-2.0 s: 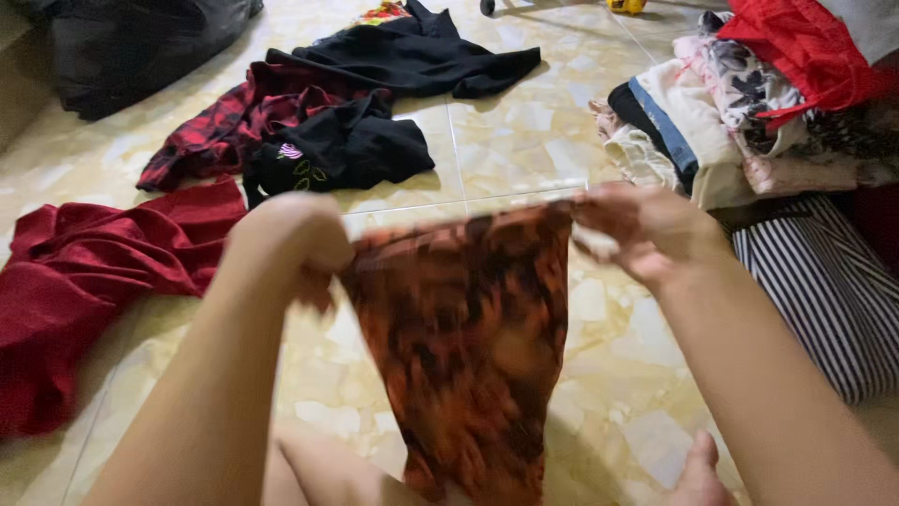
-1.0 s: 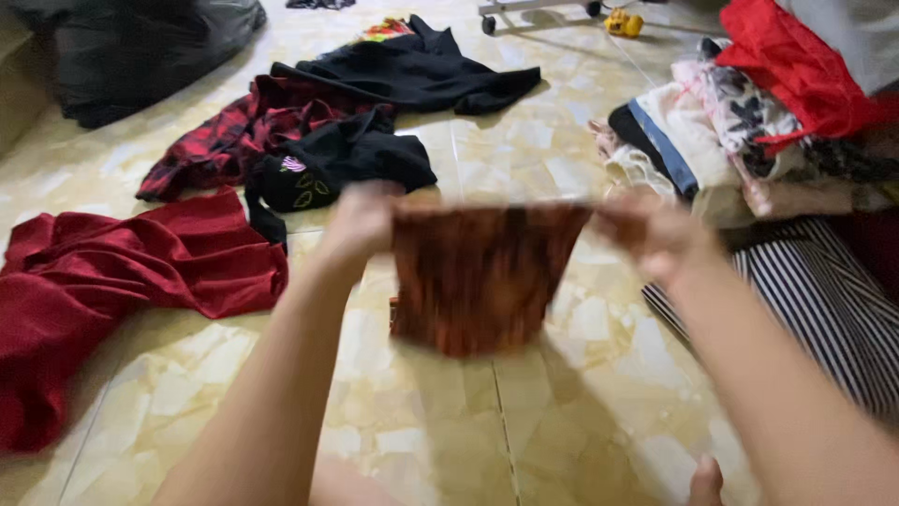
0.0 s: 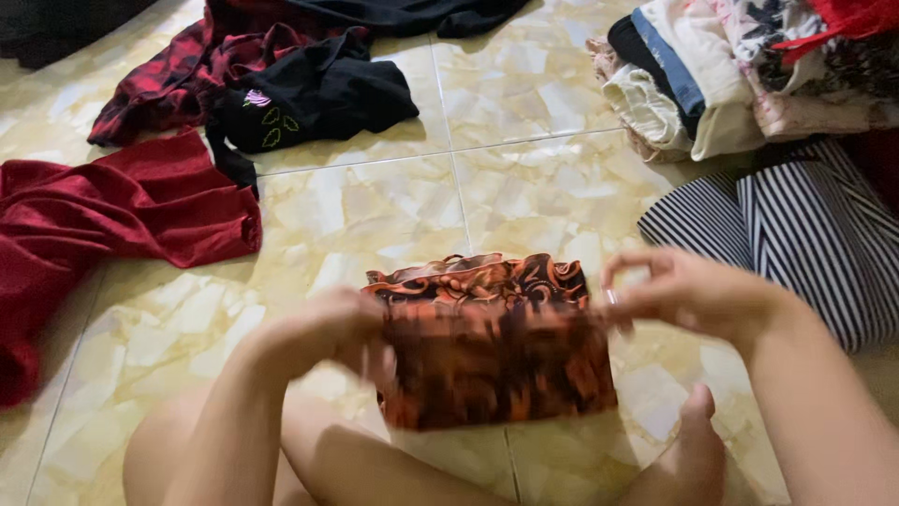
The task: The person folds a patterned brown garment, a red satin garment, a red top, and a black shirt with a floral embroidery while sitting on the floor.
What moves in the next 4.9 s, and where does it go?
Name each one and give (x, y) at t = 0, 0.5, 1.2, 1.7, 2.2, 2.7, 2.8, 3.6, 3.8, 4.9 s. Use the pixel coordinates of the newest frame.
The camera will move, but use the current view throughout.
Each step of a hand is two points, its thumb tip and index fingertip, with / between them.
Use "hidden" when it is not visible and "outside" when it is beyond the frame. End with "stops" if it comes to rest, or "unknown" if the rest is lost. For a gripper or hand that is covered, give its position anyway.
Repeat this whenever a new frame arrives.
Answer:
brown and orange patterned garment: (492, 344) (484, 310) (482, 320) (476, 331) (490, 326) (490, 324) (491, 321) (491, 335) (513, 335) (523, 324)
left hand: (384, 340)/(388, 361) (388, 334)/(383, 336) (404, 308)/(385, 321) (385, 329)/(374, 339) (463, 364)/(450, 318) (460, 372)/(441, 316) (457, 376)/(440, 315) (413, 385)/(380, 391) (436, 381)/(408, 394) (482, 361)/(482, 362)
right hand: (608, 321)/(606, 305) (645, 324)/(656, 330) (584, 327)/(592, 324) (587, 348)/(599, 339) (471, 311)/(491, 276) (459, 324)/(474, 286) (460, 322)/(473, 285) (468, 328)/(477, 288) (491, 313)/(496, 282) (535, 349)/(500, 375)

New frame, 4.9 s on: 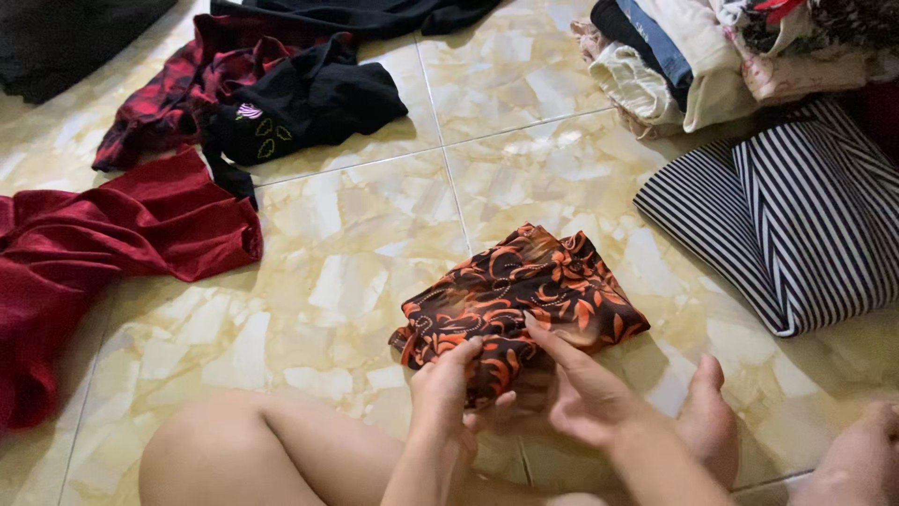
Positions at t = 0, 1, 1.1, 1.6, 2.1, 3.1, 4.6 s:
brown and orange patterned garment: (520, 306) (820, 168) (803, 193) (762, 191) stops
dark red satin garment: (105, 246) (105, 246) (105, 246) (105, 246) (105, 246) (93, 138) (388, 289)
left hand: (481, 346)/(482, 347) (544, 251)/(550, 256) (551, 277)/(554, 283) (373, 344)/(377, 344) (298, 323)/(269, 313) (540, 239)/(612, 240) (588, 352)/(582, 339)
right hand: (532, 330)/(500, 359) (841, 193)/(849, 172) (823, 262)/(855, 261) (521, 319)/(526, 267) (463, 371)/(477, 292) (429, 294)/(462, 257) (559, 261)/(619, 220)

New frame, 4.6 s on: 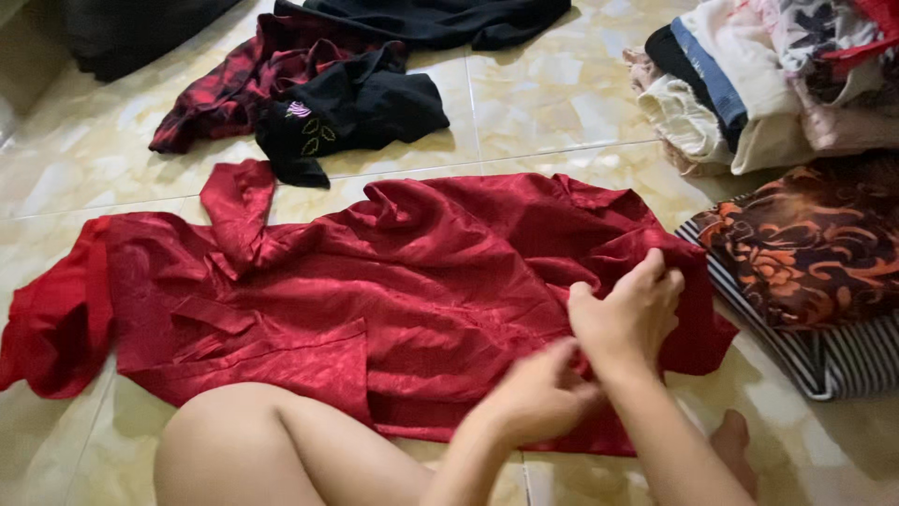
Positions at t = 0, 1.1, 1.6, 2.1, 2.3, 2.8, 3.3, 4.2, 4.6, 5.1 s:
dark red satin garment: (414, 309) (457, 298) (473, 273) (479, 315) (486, 306) (500, 325) (503, 326) (490, 363) (475, 269) (485, 257)
left hand: (606, 392)/(601, 377) (337, 335)/(325, 334) (483, 336)/(479, 347) (449, 396)/(442, 376) (427, 333)/(432, 310) (434, 401)/(431, 366) (440, 408)/(429, 392) (342, 371)/(329, 378) (392, 255)/(357, 238) (342, 402)/(308, 308)
right hand: (585, 294)/(653, 259) (597, 348)/(582, 291) (481, 356)/(444, 286) (521, 280)/(535, 281) (570, 243)/(584, 244) (545, 305)/(528, 290) (591, 270)/(572, 241) (660, 359)/(640, 327) (619, 207)/(640, 189) (672, 305)/(678, 284)

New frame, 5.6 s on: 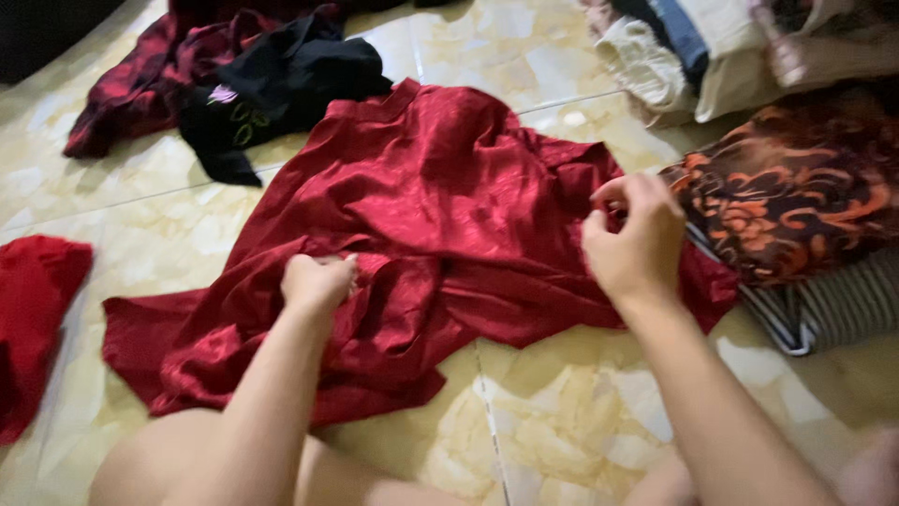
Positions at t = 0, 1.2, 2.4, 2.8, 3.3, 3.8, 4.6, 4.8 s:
dark red satin garment: (428, 246) (391, 266) (406, 278) (438, 293) (411, 317) (373, 75) (398, 214) (395, 219)
left hand: (369, 267)/(341, 275) (218, 220)/(213, 222) (148, 290)/(123, 263) (70, 318)/(158, 282) (129, 304)/(149, 294) outside (148, 140)/(157, 178) (136, 141)/(134, 193)
right hand: (602, 223)/(602, 207) (463, 240)/(483, 246) (740, 48)/(627, 45) (735, 55)/(638, 72) (691, 175)/(662, 179) outside (689, 121)/(640, 190) (553, 247)/(535, 265)

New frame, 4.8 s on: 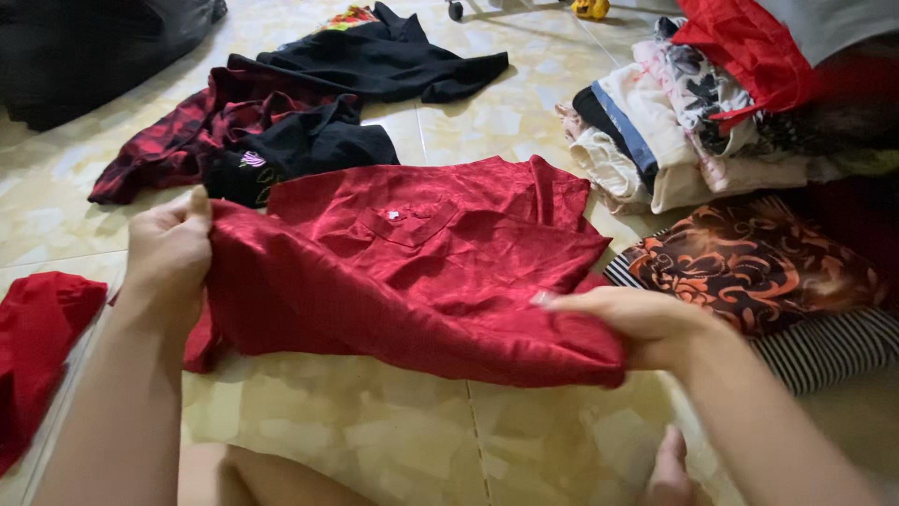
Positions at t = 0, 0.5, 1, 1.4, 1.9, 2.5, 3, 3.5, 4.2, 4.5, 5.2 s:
dark red satin garment: (414, 274) (429, 262) (445, 277) (464, 281) (466, 285) (448, 272) (428, 308) (382, 103) (411, 269) (412, 282) (402, 262)
left hand: (207, 198)/(202, 239) (168, 276)/(188, 291) (330, 377)/(330, 398) (364, 307)/(359, 315) (358, 278)/(371, 295) (276, 187)/(278, 215) (205, 364)/(200, 349) outside (252, 382)/(260, 391) (268, 358)/(239, 392) (289, 357)/(258, 352)
right hand: (542, 304)/(526, 318) (665, 185)/(654, 196) (680, 235)/(690, 263) (689, 262)/(684, 271) (694, 279)/(684, 281) (677, 199)/(665, 199) (682, 318)/(648, 303) outside (630, 325)/(625, 333) (623, 326)/(608, 334) (609, 239)/(609, 243)

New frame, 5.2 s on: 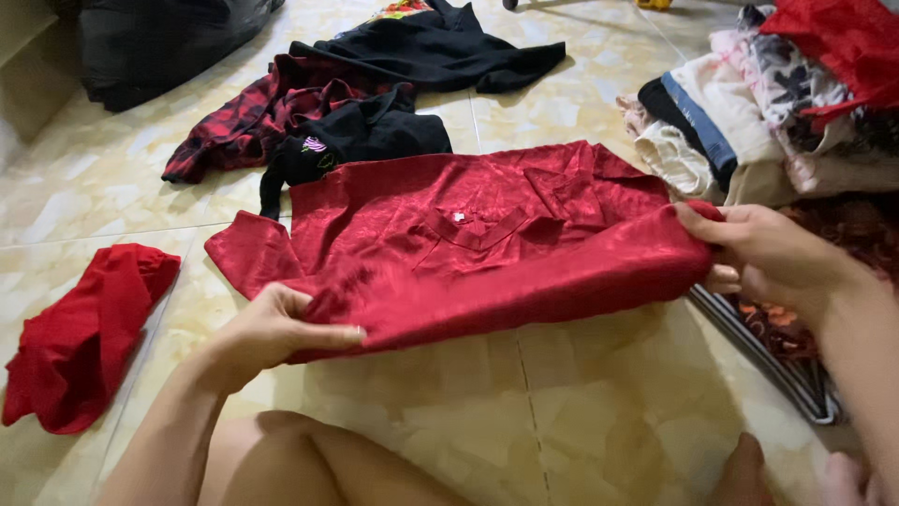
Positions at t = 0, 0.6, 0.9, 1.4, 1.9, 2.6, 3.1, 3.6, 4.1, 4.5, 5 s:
dark red satin garment: (471, 253) (478, 261) (467, 201) (468, 169) (479, 347) (452, 310) (450, 306) (465, 306) (502, 299) (500, 292) (509, 294)
left hand: (361, 338)/(333, 332) (328, 323)/(287, 347) (272, 127)/(273, 154) (235, 242)/(226, 285) (298, 319)/(285, 341) (222, 375)/(156, 397) (270, 296)/(255, 275) (300, 360)/(232, 372) (348, 292)/(346, 255) (346, 328)/(324, 329) (351, 292)/(346, 300)
right hand: (683, 240)/(682, 245) (712, 282)/(699, 292) (728, 84)/(709, 78) (772, 197)/(770, 220) (708, 253)/(698, 263) (497, 295)/(499, 271) (452, 334)/(457, 297) (485, 312)/(492, 277) (519, 296)/(524, 273) (506, 304)/(508, 301) (467, 337)/(478, 319)

